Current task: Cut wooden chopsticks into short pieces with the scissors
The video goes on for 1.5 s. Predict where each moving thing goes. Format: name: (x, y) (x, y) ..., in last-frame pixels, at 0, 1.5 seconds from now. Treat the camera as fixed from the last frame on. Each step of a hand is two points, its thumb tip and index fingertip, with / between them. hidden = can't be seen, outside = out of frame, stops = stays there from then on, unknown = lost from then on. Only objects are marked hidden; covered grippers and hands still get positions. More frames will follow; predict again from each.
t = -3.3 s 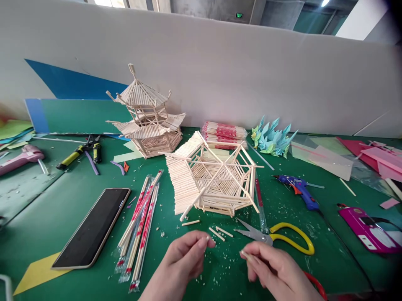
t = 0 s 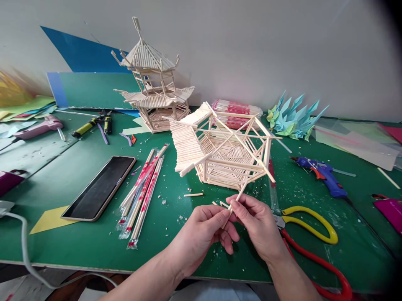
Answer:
right hand: (231, 202)/(227, 206) (228, 207)/(231, 220)

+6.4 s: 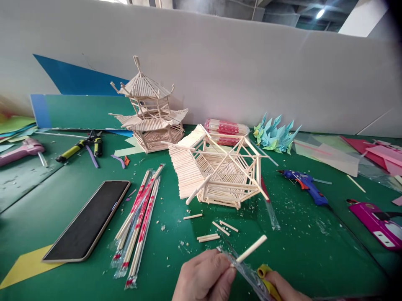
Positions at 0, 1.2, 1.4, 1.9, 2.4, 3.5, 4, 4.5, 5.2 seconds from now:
scissors with yellow and red handles: hidden (279, 268) (282, 239) (280, 231) stops
bare wooden chopstick: (246, 253) (208, 236) (207, 236) (238, 250) (238, 247) (227, 265) hidden hidden (234, 242)
short wooden chopstick piece: hidden hidden hidden (229, 261) (227, 259) hidden (199, 231) stops
left hand: (233, 272)/(240, 287) (207, 255)/(213, 266) (205, 249)/(210, 256) (235, 259)/(239, 278) (232, 260)/(237, 275) (212, 250)/(219, 246) unknown

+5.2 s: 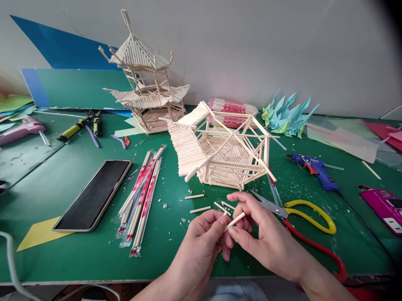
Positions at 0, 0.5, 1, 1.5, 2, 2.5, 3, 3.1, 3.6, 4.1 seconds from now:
bare wooden chopstick: (236, 221) (230, 228) (232, 220) (231, 220) (231, 221) (231, 215) (230, 228) (230, 225) (230, 225) (231, 235)
short wooden chopstick piece: (224, 216) (225, 230) (230, 215) (229, 217) (229, 215) (228, 216) hidden hidden hidden hidden
left hand: (230, 215)/(233, 233) (232, 216)/(243, 231) (230, 220)/(238, 234) (230, 219)/(239, 233) (231, 219)/(238, 233) (235, 223)/(239, 234) (234, 219)/(242, 234) (236, 219)/(243, 236) (244, 226)/(246, 245) (241, 221)/(246, 237)
right hand: (233, 227)/(228, 205) (230, 218)/(225, 222) (234, 208)/(234, 224) (231, 211)/(232, 229) (230, 211)/(234, 230) (230, 210)/(230, 226) (228, 211)/(231, 229) (229, 212)/(233, 231) (231, 219)/(230, 234) (233, 212)/(235, 226)

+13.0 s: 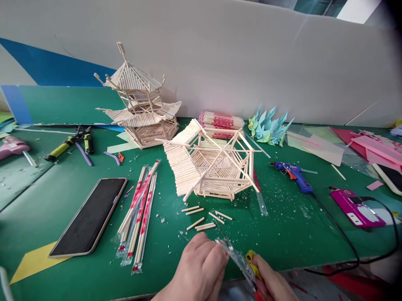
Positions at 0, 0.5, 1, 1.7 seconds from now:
scissors with yellow and red handles: hidden hidden (270, 246) (271, 217)
bare wooden chopstick: (226, 247) (228, 255) (213, 237) hidden
left hand: (227, 260)/(230, 270) (229, 264)/(237, 274) (210, 241)/(217, 242) (202, 217)/(209, 212)

